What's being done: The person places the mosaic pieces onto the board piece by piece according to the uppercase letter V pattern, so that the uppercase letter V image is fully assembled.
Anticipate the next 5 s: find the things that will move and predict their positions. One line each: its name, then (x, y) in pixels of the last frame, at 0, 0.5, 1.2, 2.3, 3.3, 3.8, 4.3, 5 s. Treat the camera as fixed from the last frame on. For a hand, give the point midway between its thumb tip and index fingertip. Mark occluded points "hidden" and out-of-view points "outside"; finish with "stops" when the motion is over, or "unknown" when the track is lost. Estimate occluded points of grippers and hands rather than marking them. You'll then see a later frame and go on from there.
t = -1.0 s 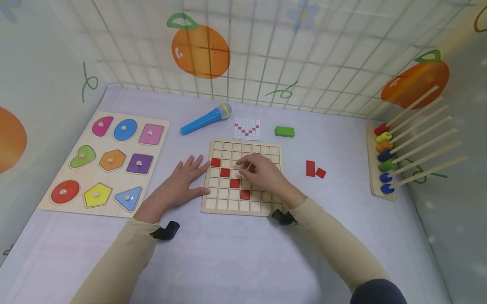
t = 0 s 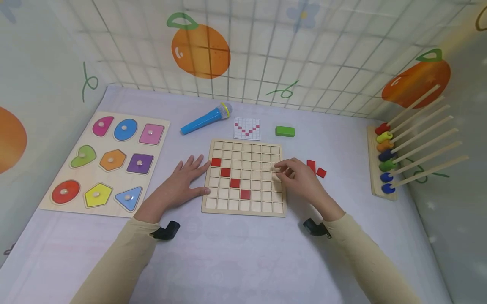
red square mosaic tile: hidden hidden (309, 172) (303, 176) (280, 180) (265, 184) (258, 185) (256, 185)
right hand: (274, 171) (300, 170) (309, 173) (302, 178) (280, 180) (264, 185) (257, 185) (255, 186)

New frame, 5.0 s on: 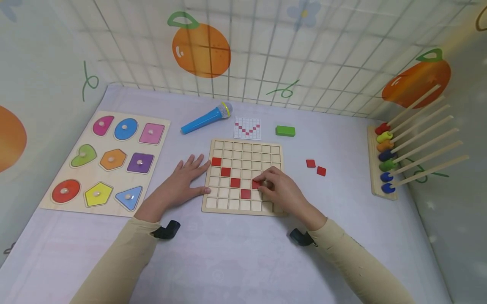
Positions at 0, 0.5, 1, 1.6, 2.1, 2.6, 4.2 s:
right hand: (255, 185) (255, 185) (258, 183) (273, 180) (294, 171) (309, 164) (305, 167)

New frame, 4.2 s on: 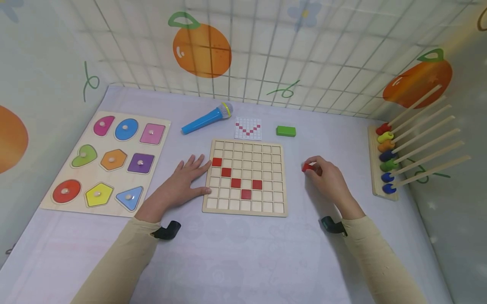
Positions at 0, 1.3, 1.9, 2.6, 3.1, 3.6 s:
red square mosaic tile: (307, 167) (279, 175) (270, 175) stops
right hand: (305, 168) (279, 174) (270, 176) stops

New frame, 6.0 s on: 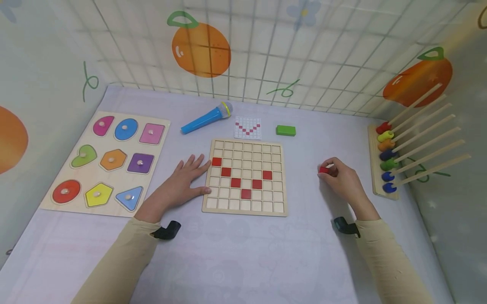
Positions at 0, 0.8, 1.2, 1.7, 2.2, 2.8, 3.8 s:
red square mosaic tile: (323, 170) (320, 167) (312, 168) (299, 169) (287, 167) (282, 165) (277, 166)
right hand: (320, 171) (320, 167) (312, 167) (299, 168) (288, 167) (281, 165) (275, 167)

